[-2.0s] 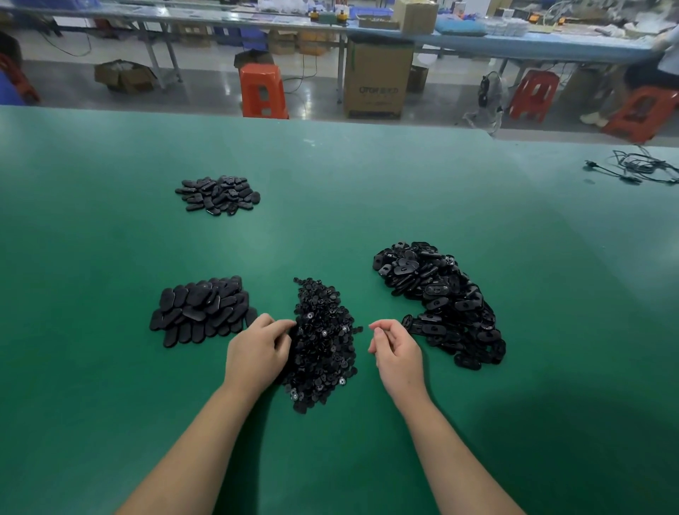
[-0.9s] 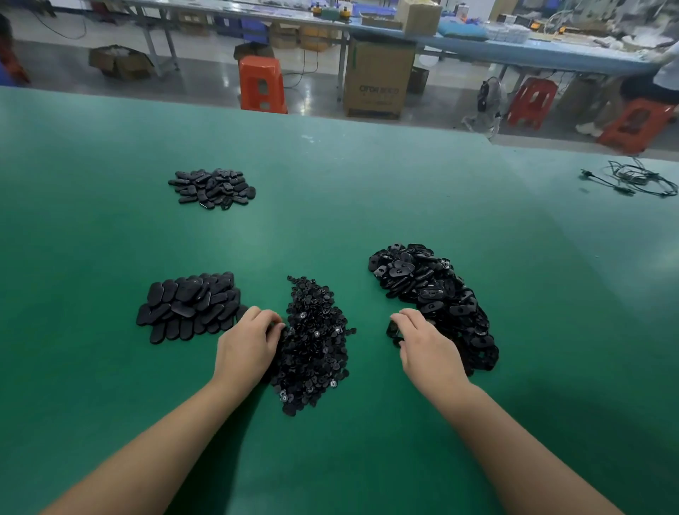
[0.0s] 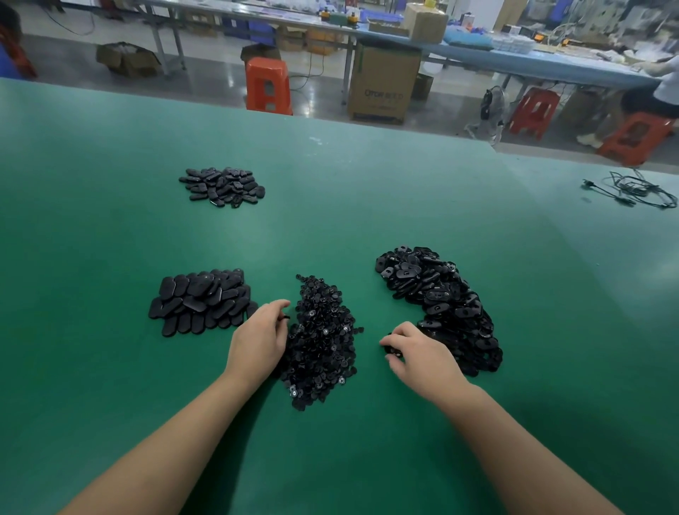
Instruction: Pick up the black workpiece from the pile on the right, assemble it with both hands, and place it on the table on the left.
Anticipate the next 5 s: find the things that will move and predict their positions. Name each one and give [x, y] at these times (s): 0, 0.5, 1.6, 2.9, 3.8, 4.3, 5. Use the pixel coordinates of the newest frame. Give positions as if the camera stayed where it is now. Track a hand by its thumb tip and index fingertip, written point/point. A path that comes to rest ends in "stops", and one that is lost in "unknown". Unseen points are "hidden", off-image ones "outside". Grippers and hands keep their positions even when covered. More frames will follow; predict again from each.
black oval plastic workpiece: [393, 349] [383, 345] [371, 333] [377, 340] [382, 336] stops
left hand: [282, 320]/[285, 303] [282, 320]/[287, 308] [286, 323]/[292, 321] [315, 323]/[315, 320] [371, 337]/[375, 338] [377, 330]/[376, 324] [376, 329]/[377, 334]
right hand: [387, 349]/[380, 337] [370, 348]/[373, 330] [375, 340]/[377, 338] [374, 341]/[380, 325] [386, 338]/[377, 340] stops

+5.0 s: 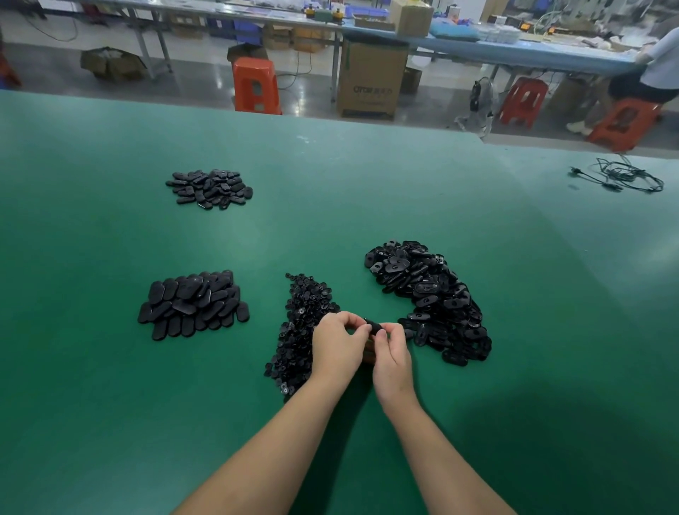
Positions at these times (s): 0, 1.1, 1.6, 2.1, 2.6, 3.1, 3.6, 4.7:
black oval plastic workpiece: [372, 327] [374, 330] [373, 331] [374, 332] [373, 330] [234, 290] [169, 292] [172, 293]
left hand: [365, 323]/[366, 329] [362, 327]/[367, 319] [362, 329]/[367, 326] [363, 332]/[364, 334] [360, 331]/[370, 313] [239, 292]/[231, 290] [177, 291]/[169, 290] [263, 338]/[272, 335]
right hand: [380, 332]/[372, 333] [372, 334]/[365, 333] [372, 335]/[363, 338] [371, 336]/[362, 340] [374, 332]/[367, 338] [366, 333]/[360, 336] [363, 334]/[355, 340] [409, 335]/[401, 325]

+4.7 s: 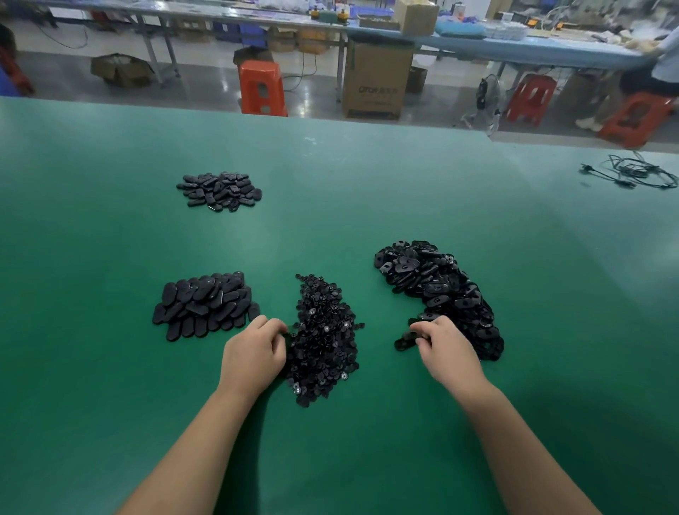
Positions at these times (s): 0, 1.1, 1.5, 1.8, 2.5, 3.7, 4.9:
black oval plastic workpiece: [415, 334] [406, 329] [405, 330] [398, 331] [365, 318] [365, 329] [364, 327]
left hand: [274, 338]/[284, 336] [280, 331]/[286, 329] [282, 332]/[286, 331] [282, 334]/[282, 335] [272, 326]/[276, 319] [341, 323]/[344, 323] [364, 326]/[358, 326]
right hand: [420, 335]/[412, 325] [406, 324]/[407, 321] [409, 329]/[408, 320] [414, 329]/[413, 325] [368, 329]/[369, 318] [372, 328]/[366, 323] [376, 331]/[367, 327]

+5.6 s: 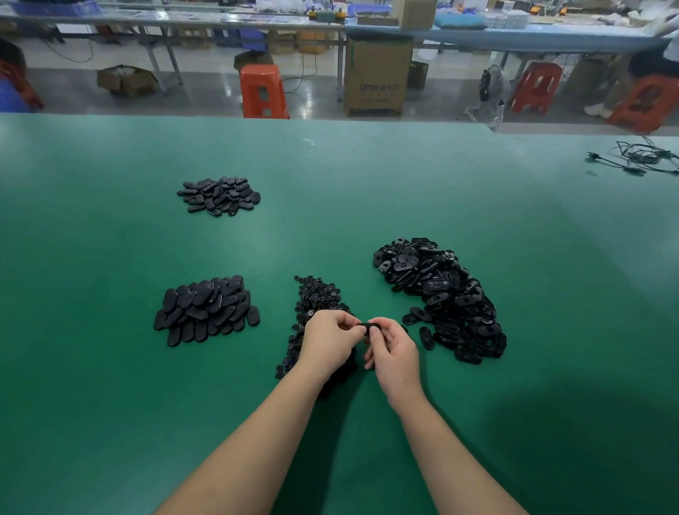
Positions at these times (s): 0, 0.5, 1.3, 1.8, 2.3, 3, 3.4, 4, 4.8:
black oval plastic workpiece: [367, 327] [368, 328] [369, 326] [240, 295] [217, 299] [208, 300] [208, 300] [208, 300] hidden
black oval plastic workpiece: hidden hidden hidden hidden hidden [400, 330] [397, 330] [394, 329] [377, 315]
left hand: [361, 327]/[362, 332] [362, 328]/[359, 332] [360, 326]/[366, 311] [240, 299]/[231, 293] [220, 298]/[219, 290] [292, 318]/[291, 323] [284, 321]/[288, 325] [283, 322]/[283, 327] [277, 323]/[279, 320]
right hand: [374, 330]/[367, 326] [372, 331]/[365, 327] [373, 329]/[370, 328] [371, 328]/[363, 327] [370, 330]/[361, 330] [371, 333]/[361, 331] [374, 333]/[366, 326] [394, 329]/[393, 321] [375, 318]/[388, 293]

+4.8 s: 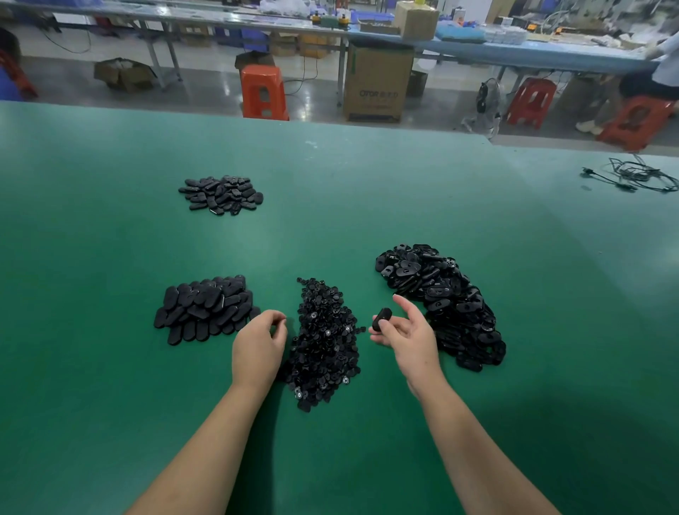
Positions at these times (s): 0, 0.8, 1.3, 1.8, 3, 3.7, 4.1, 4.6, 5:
black oval plastic workpiece: [382, 319] [368, 332] [369, 332] [371, 331] [376, 326] [375, 327] [376, 327] [375, 328] [342, 312]
left hand: [280, 324]/[282, 321] [277, 322]/[280, 312] [277, 329]/[283, 323] [279, 329]/[286, 322] [366, 325]/[368, 325] [370, 328]/[373, 326] [372, 329]/[369, 329] [369, 330]/[371, 328] [337, 317]/[336, 307]
right hand: [379, 321]/[392, 298] [371, 336]/[371, 330] [373, 336]/[371, 331] [373, 333]/[372, 335] [378, 332]/[372, 325] [381, 329]/[377, 326] stops

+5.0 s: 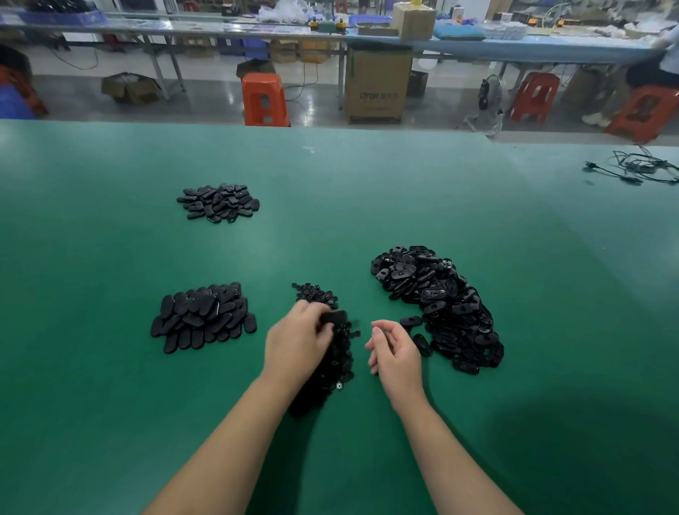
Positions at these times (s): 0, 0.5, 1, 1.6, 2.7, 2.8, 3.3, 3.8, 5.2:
black oval plastic workpiece: [333, 317] [184, 299] [184, 306] [184, 306] hidden hidden hidden hidden hidden
black oval plastic workpiece: [412, 322] [412, 322] [412, 322] [412, 322] [403, 324] [403, 323] [401, 314] [364, 340] [364, 333]
left hand: [330, 322]/[329, 312] [188, 300]/[185, 298] [249, 299]/[254, 297] [272, 331]/[292, 320] [293, 328]/[294, 326] [296, 328]/[294, 326] [295, 325]/[293, 327] [295, 326]/[294, 327] [280, 325]/[283, 322]
right hand: [376, 331]/[370, 328] [375, 333]/[366, 339] [375, 333]/[366, 341] [367, 335]/[359, 343] [400, 328]/[397, 317] [399, 329]/[398, 319] [399, 317]/[396, 311] [366, 340]/[365, 324] [375, 338]/[363, 330]

